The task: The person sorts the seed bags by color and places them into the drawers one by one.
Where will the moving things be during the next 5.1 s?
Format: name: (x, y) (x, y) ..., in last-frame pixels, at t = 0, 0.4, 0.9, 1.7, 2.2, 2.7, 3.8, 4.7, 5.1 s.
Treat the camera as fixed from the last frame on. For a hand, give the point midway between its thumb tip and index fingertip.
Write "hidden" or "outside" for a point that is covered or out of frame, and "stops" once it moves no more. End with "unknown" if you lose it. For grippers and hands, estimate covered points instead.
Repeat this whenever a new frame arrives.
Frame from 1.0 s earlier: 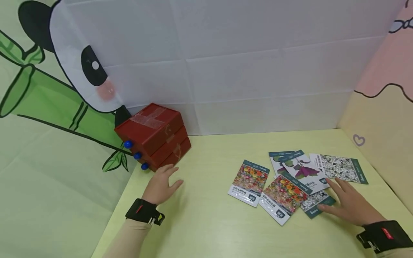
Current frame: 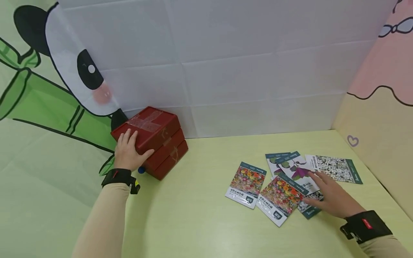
red drawer cabinet: (152, 140) (152, 141) (154, 142) (161, 143) (165, 144) (173, 144) (197, 139) (202, 139) (202, 140)
left hand: (140, 141) (141, 142) (146, 143) (158, 146) (166, 146) (176, 146) (205, 140) (212, 139) (210, 141)
right hand: (299, 186) (295, 187) (294, 188) (295, 187) (295, 188) (287, 186) (229, 142) (211, 125) (209, 124)

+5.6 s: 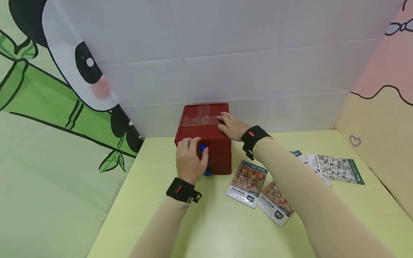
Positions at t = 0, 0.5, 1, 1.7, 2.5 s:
red drawer with blue knob: (203, 146) (202, 146) (202, 147) (202, 151) (202, 155)
left hand: (199, 143) (197, 152) (199, 152) (199, 159) (198, 169)

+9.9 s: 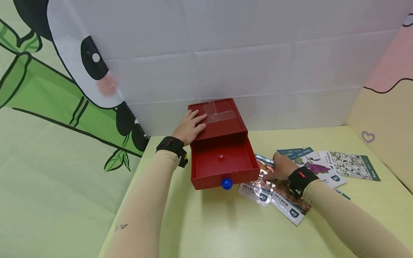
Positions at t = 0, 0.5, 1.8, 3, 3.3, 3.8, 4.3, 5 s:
colorful flower seed packet: (260, 181) (263, 183) (276, 178) (287, 136) (273, 134) (247, 143) (236, 151) (228, 157)
right hand: (262, 170) (268, 168) (280, 157) (302, 124) (290, 124) (260, 134) (245, 143) (237, 154)

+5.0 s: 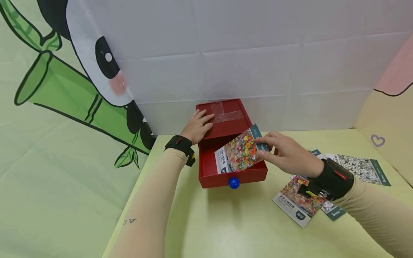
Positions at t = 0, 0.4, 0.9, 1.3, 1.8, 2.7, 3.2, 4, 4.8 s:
colorful flower seed packet: (241, 151) (238, 153) (234, 154) (233, 154) (232, 154) (229, 162) stops
right hand: (249, 148) (249, 150) (247, 148) (244, 147) (243, 149) (239, 157) (258, 145) (292, 184) (281, 213)

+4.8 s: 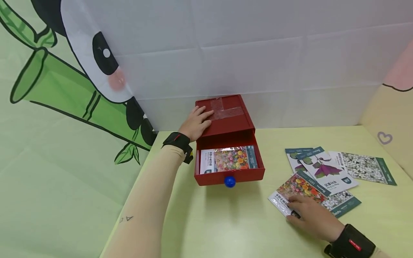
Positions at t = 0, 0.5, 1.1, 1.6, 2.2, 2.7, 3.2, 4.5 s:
colorful flower seed packet: (298, 197) (280, 202) (266, 199) (278, 185) (282, 183) (282, 183) (282, 183) (283, 176)
right hand: (279, 212) (265, 218) (257, 216) (271, 200) (281, 176) (277, 183) (277, 184) (282, 168)

